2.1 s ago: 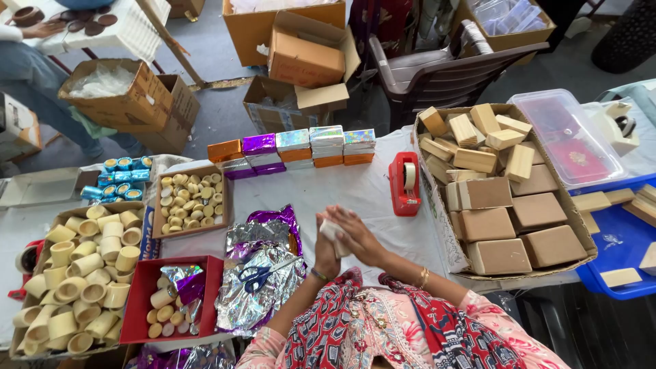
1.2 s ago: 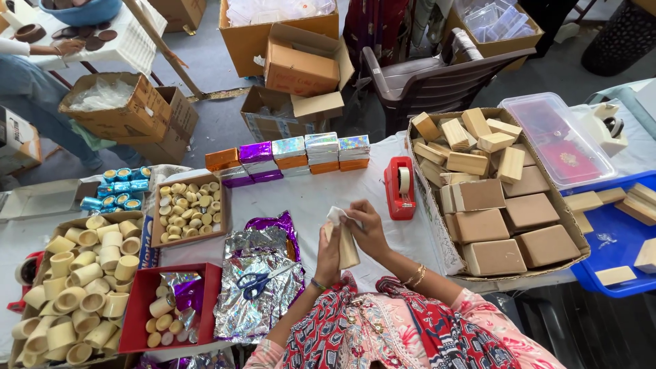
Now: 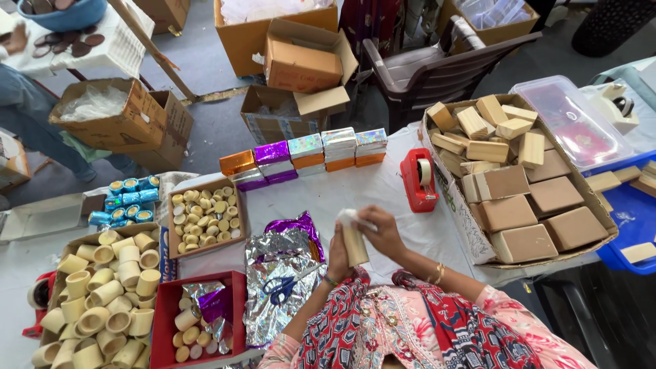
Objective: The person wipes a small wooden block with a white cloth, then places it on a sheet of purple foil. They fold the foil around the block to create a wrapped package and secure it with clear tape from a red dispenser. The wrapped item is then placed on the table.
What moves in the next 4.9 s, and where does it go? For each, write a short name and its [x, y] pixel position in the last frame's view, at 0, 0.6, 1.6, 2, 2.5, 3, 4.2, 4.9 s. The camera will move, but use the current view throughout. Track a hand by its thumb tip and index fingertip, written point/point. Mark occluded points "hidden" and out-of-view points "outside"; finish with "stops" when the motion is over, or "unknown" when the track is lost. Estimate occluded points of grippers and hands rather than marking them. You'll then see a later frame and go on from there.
small wooden block: [354, 243] [344, 238] [359, 249] [345, 234] [343, 235] [347, 240] [330, 218] [344, 246]
white cloth: [347, 216] [340, 240] [346, 209] [348, 228] [346, 237] [344, 223] [336, 237] [332, 223]
left hand: [336, 225]/[355, 226] [325, 226]/[345, 229] [344, 228]/[360, 237] [327, 219]/[348, 219] [320, 216]/[342, 210] [319, 219]/[342, 210] [304, 207]/[330, 203] [316, 217]/[336, 208]
right hand: [356, 225]/[356, 218] [352, 249]/[347, 242] [353, 216]/[351, 212] [352, 238]/[345, 224] [348, 244]/[343, 229] [350, 230]/[350, 217] [341, 245]/[332, 219] [342, 230]/[331, 207]

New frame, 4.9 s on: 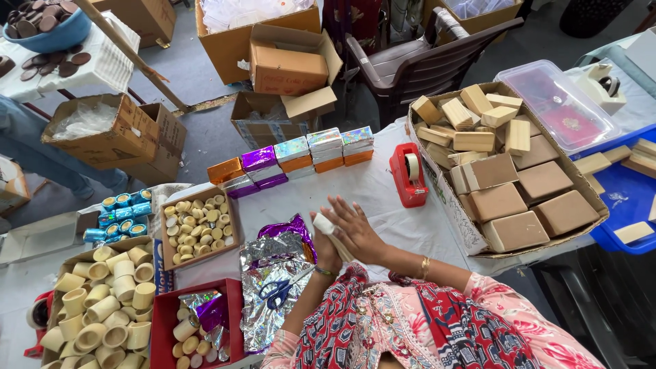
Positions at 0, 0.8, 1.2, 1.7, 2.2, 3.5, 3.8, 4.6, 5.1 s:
small wooden block: [339, 245] [356, 236] [330, 216] [331, 219] [338, 229] [327, 222] [344, 242] [339, 231] [341, 235]
white cloth: [324, 223] [338, 204] [335, 230] [336, 239] [340, 209] [337, 244] [333, 223] [346, 220] [341, 208]
left hand: [309, 218]/[329, 208] [351, 224]/[361, 228] [315, 216]/[339, 214] [311, 221]/[330, 212] [323, 224]/[344, 221] [310, 227]/[333, 214] [338, 236]/[327, 220] [337, 225]/[341, 216] [336, 221]/[325, 211]
right hand: [334, 229]/[322, 208] [345, 191]/[339, 205] [346, 242]/[339, 230] [344, 249]/[339, 242] [348, 221]/[342, 211] [345, 255]/[331, 227] [337, 231]/[328, 205] [343, 231]/[343, 201] [349, 222]/[344, 215]

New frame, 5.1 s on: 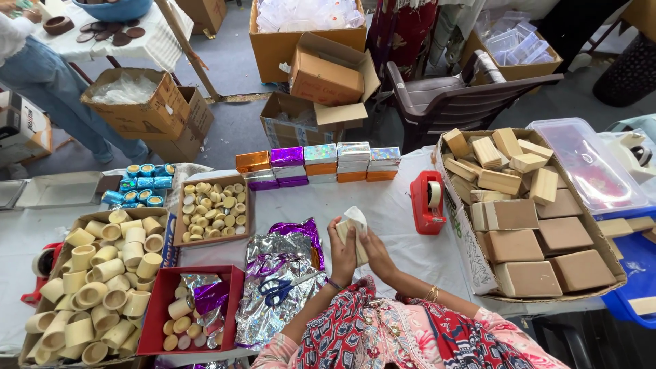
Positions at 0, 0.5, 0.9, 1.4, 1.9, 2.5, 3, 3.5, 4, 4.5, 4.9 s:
small wooden block: [353, 243] [356, 250] [345, 236] [340, 234] [343, 235] [357, 246] [346, 238] [343, 233] [369, 251] [365, 244] [363, 245]
white cloth: [356, 217] [350, 227] [348, 250] [346, 251] [346, 249] [356, 233] [350, 235] [362, 245] [371, 222] [370, 216] [364, 228]
left hand: [351, 228]/[341, 217] [338, 232]/[349, 223] [332, 229]/[341, 227] [329, 226]/[336, 225] [331, 226]/[336, 220] [343, 228]/[349, 222] [332, 228]/[338, 221] [336, 229]/[331, 219] [377, 266]/[377, 238] [373, 253]/[368, 231] [374, 260]/[359, 227]
right hand: [363, 232]/[357, 225] [355, 240]/[354, 212] [353, 249]/[347, 232] [349, 255]/[349, 223] [350, 256]/[349, 222] [356, 236]/[363, 206] [348, 237]/[352, 209] [357, 240]/[351, 227] [364, 224]/[361, 221] [365, 215]/[364, 202] [365, 235]/[353, 221]

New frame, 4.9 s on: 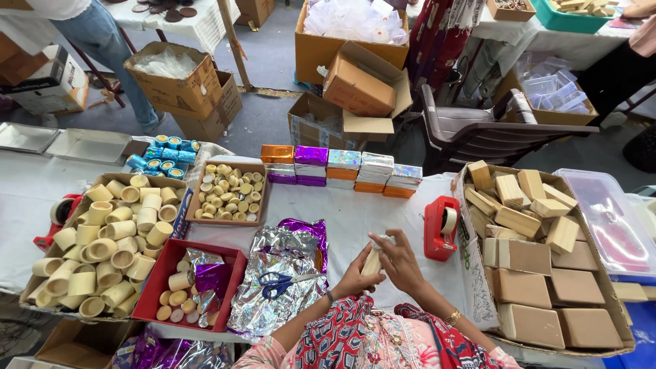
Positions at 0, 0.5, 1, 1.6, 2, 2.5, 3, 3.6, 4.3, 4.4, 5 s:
small wooden block: [373, 260] [373, 250] [374, 248] [373, 245] [372, 254] [371, 259] [373, 266] [370, 255] [372, 253] [376, 256] [367, 257]
white cloth: [381, 243] [366, 257] [370, 253] [369, 250] [372, 256] [374, 254] [381, 247] [377, 258] [377, 254] [384, 234] [371, 269]
left hand: [382, 277]/[372, 241] [379, 273]/[372, 240] [365, 256]/[370, 242] [367, 258]/[369, 239] [371, 273]/[367, 244] [371, 278]/[374, 258] [378, 282]/[377, 264] [376, 278]/[370, 257] [381, 274]/[373, 255] [385, 274]/[376, 254] [375, 280]/[356, 246]
right hand: [381, 250]/[372, 233] [377, 256]/[371, 246] [376, 258]/[371, 248] [375, 258]/[369, 249] [377, 264]/[370, 250] [383, 265]/[374, 252] [386, 258]/[383, 247] [388, 262]/[379, 248] [389, 259]/[381, 251] [394, 243]/[388, 232] [383, 273]/[373, 263]

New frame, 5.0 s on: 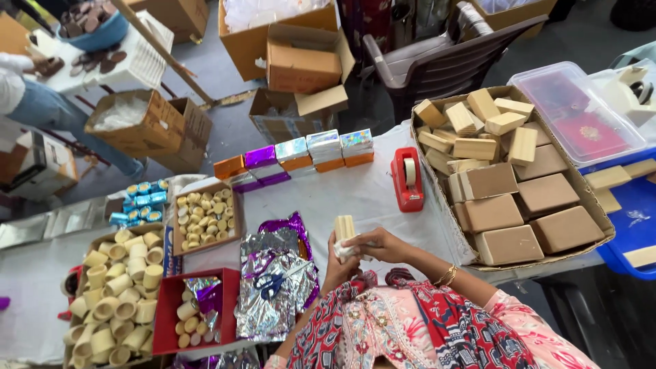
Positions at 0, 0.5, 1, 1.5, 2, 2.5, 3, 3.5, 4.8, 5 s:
small wooden block: [345, 236] [345, 243] [329, 212] [338, 235] [332, 225] [340, 231] [343, 227] [331, 223] [336, 233] [330, 228]
white cloth: [343, 250] [340, 222] [328, 226] [333, 213] [333, 243] [331, 207] [342, 195] [336, 214] [338, 210] [331, 234]
left hand: [357, 256]/[334, 229] [355, 256]/[334, 230] [344, 233]/[319, 207] [350, 249]/[328, 222] [347, 244]/[319, 218] [354, 247]/[330, 219] [354, 244]/[346, 222] [320, 226]/[333, 218] [326, 229]/[333, 216] [315, 221]/[328, 216]
right hand: [356, 251]/[343, 245] [352, 226]/[340, 217] [339, 228]/[326, 222] [344, 220]/[333, 210] [346, 245]/[331, 241] [346, 212]/[334, 205] [349, 203]/[342, 186] [340, 220]/[335, 208] [346, 220]/[343, 211] [343, 241]/[337, 235]

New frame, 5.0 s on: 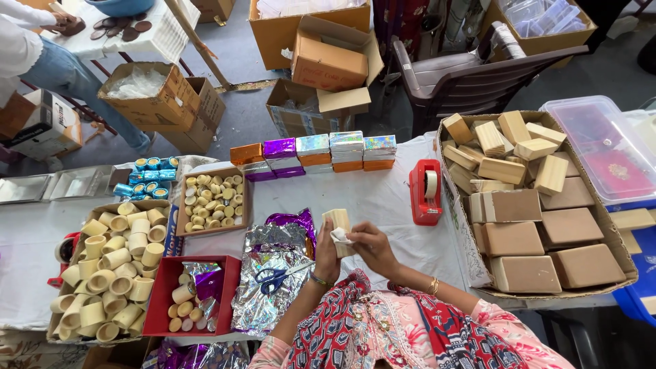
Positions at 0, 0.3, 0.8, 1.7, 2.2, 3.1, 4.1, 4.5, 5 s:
small wooden block: [339, 230] [340, 227] [342, 232] [346, 239] [343, 230] [349, 245] [352, 244] [360, 247] [342, 234]
white cloth: [340, 236] [339, 232] [342, 226] [340, 225] [339, 244] [527, 343] [349, 236] [351, 224] [346, 234]
left hand: [325, 221]/[338, 218] [325, 222]/[337, 209] [328, 221]/[328, 205] [328, 229]/[336, 214] [328, 223]/[336, 212] [338, 232]/[344, 220] [335, 230]/[344, 220] [345, 233]/[353, 224] [327, 224]/[334, 215]
right hand: [351, 245]/[347, 237] [352, 248]/[347, 236] [354, 234]/[351, 232] [354, 234]/[348, 231] [353, 252]/[346, 247] [542, 250]/[544, 225] [350, 242]/[346, 234] [355, 232]/[351, 224] [354, 243]/[349, 232]

